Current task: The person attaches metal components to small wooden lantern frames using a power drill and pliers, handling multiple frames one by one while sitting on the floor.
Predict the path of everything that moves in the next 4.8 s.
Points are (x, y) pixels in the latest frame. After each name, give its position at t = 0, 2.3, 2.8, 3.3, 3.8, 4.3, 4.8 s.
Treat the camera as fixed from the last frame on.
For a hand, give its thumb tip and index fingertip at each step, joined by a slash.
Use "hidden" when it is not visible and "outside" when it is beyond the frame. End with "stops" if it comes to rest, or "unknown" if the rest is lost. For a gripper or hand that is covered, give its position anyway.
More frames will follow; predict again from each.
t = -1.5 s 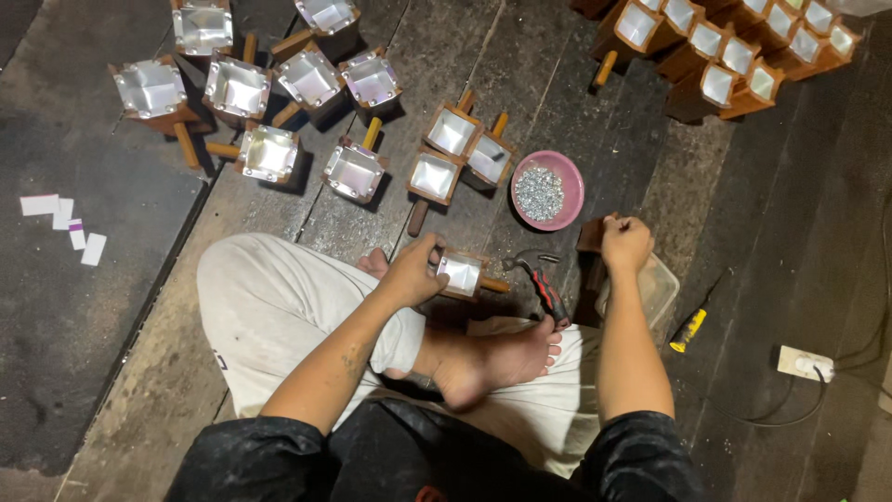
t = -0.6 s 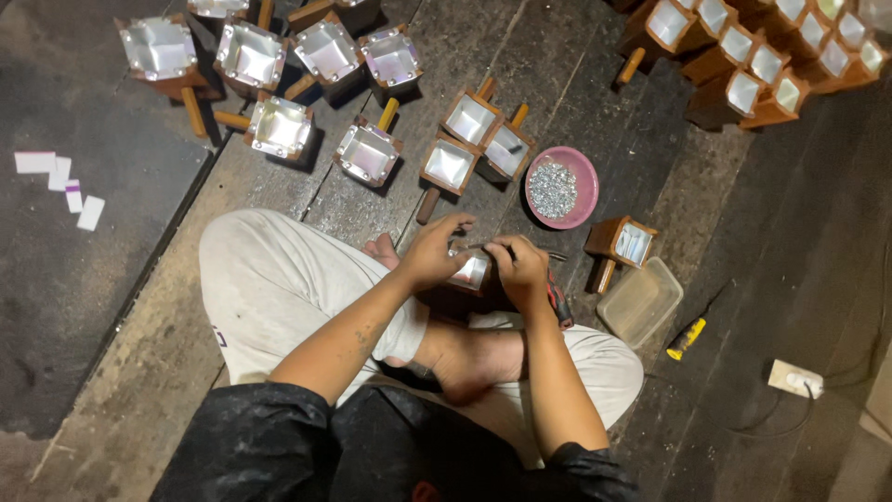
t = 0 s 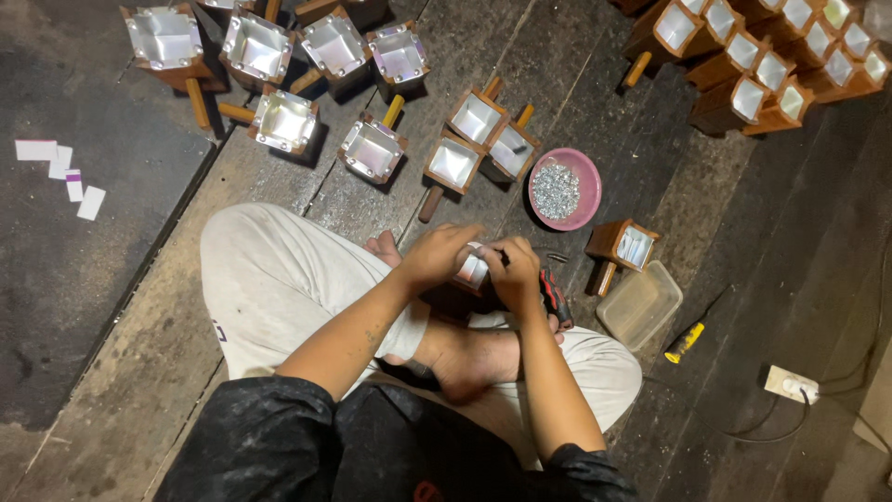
red power drill: hidden outside (666, 383) (604, 323) (572, 295) (571, 289) (568, 288)
left hand: (471, 250)/(485, 233) (471, 255)/(481, 232) (471, 257)/(474, 257) (467, 254)/(472, 254) (475, 253)/(479, 240) (474, 254)/(475, 244) (476, 256)/(474, 245)
right hand: (482, 250)/(489, 250) outside (652, 440)/(710, 416) (607, 389)/(662, 353) (581, 352)/(626, 305) (582, 345)/(627, 300) (578, 345)/(623, 300)

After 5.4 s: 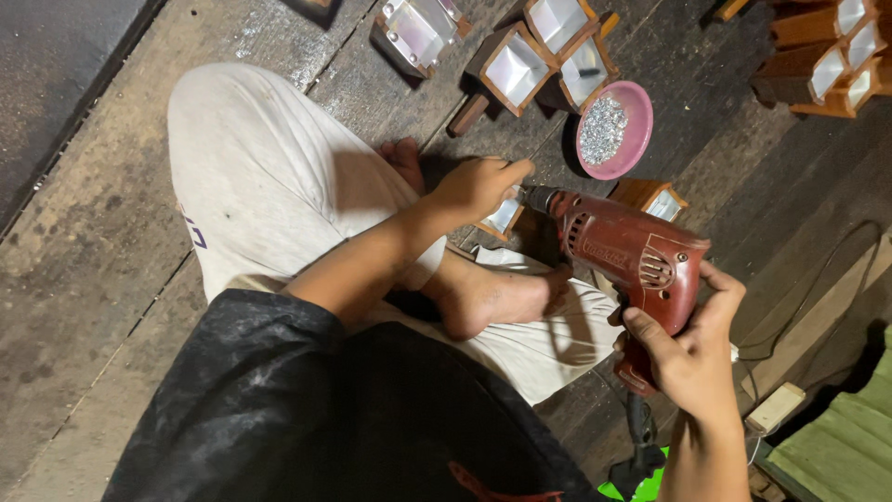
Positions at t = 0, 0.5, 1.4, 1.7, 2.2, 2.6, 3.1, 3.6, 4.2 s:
red power drill: (630, 254) (634, 253) (620, 251) (617, 252) (615, 250) (685, 302) (583, 393) (531, 440) hidden
left hand: (507, 194)/(521, 177) (508, 193)/(515, 180) (505, 190)/(512, 182) (506, 191)/(511, 183) (506, 192)/(516, 181) (509, 195)/(515, 180) (507, 189)/(509, 174) (503, 195)/(501, 179) (513, 197)/(503, 185)
right hand: (634, 313)/(695, 271) (637, 314)/(699, 275) (624, 315)/(688, 271) (621, 315)/(684, 270) (619, 312)/(680, 265) (675, 371)/(755, 329) unknown

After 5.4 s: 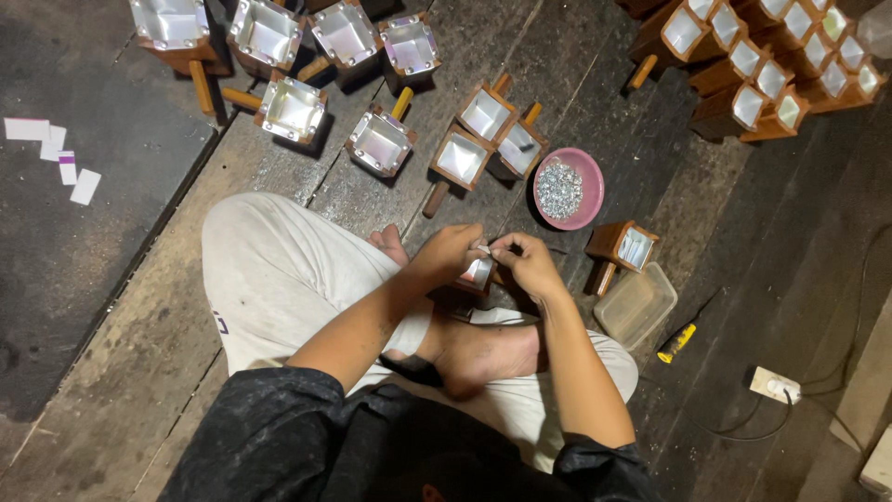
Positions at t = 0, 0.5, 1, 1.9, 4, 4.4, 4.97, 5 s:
red power drill: hidden hidden hidden hidden hidden (588, 483) (717, 469) (708, 454)
hammer with red and black handle: hidden hidden (540, 270) (537, 296) (552, 283) stops
left hand: (485, 258)/(472, 249) (486, 257)/(471, 248) (487, 255)/(471, 247) (483, 256)/(468, 249) (464, 246)/(475, 230) (464, 249)/(471, 238) stops
right hand: (493, 253)/(492, 247) (492, 253)/(491, 248) (529, 278)/(549, 263) (520, 308)/(543, 288) unknown

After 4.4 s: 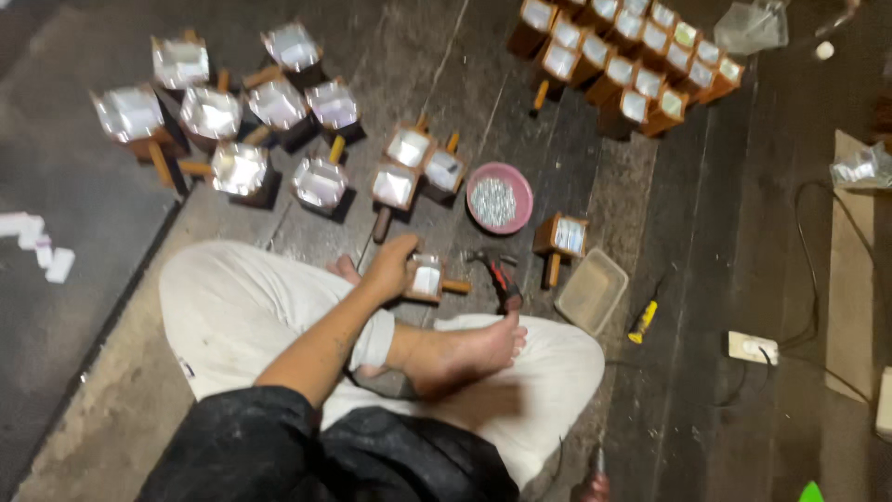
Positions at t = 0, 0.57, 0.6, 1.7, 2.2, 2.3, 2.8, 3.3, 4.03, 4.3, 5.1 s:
red power drill: (596, 485) (661, 395) (649, 382) (492, 258) (489, 255) (488, 255) (477, 253) (471, 247) (470, 252) (599, 317) hidden
right hand: (577, 477)/(572, 473) (645, 446)/(673, 403) (636, 433)/(673, 393) (511, 296)/(534, 240) (508, 295)/(529, 238) (507, 295)/(527, 238) (495, 288)/(517, 237) (491, 284)/(508, 230) (489, 285)/(507, 230) (613, 369)/(650, 326) unknown

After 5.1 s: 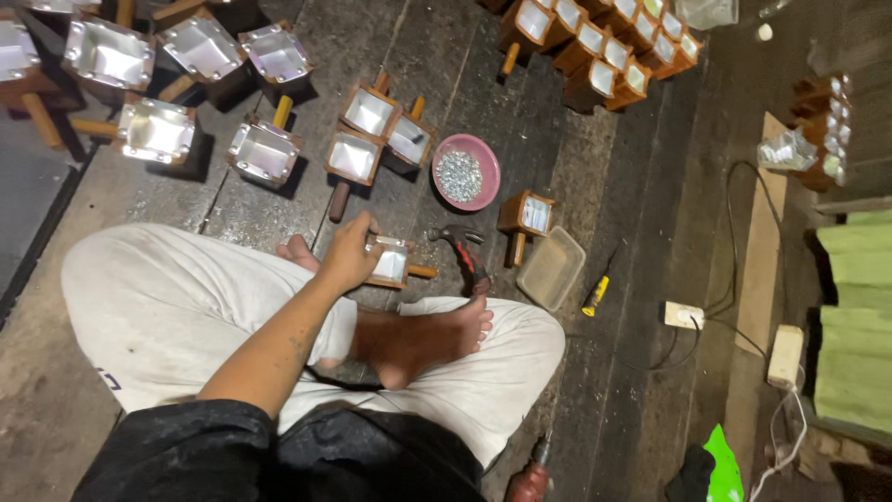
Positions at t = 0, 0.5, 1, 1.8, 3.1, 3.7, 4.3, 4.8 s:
hammer with red and black handle: (466, 257) (466, 257) (466, 257) hidden (456, 266) (460, 255) (442, 283) (407, 273)

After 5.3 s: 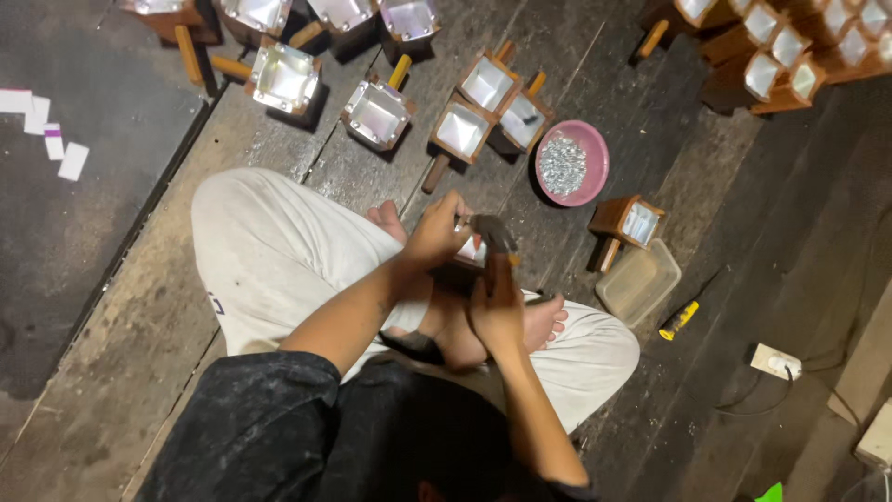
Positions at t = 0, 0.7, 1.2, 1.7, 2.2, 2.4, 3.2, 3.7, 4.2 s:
hammer with red and black handle: (493, 257) (489, 246) (567, 253) (551, 259) stops
thin metal strip: hidden hidden hidden hidden hidden hidden (673, 212) (506, 224) (482, 222)
left hand: (468, 223)/(458, 209) (465, 223)/(457, 215) (462, 223)/(456, 217) (471, 247)/(480, 217) (469, 253)/(477, 233) (461, 246)/(477, 229) (467, 239)/(480, 220) (466, 232)/(472, 218) (474, 226)/(489, 206)
right hand: (481, 272)/(499, 250) (483, 273)/(496, 261) (559, 263)/(569, 240) (564, 212)/(573, 196) (626, 216)/(632, 215) (625, 214)/(626, 210) (677, 211)/(679, 205) (516, 223)/(518, 212) (484, 222)/(482, 219)

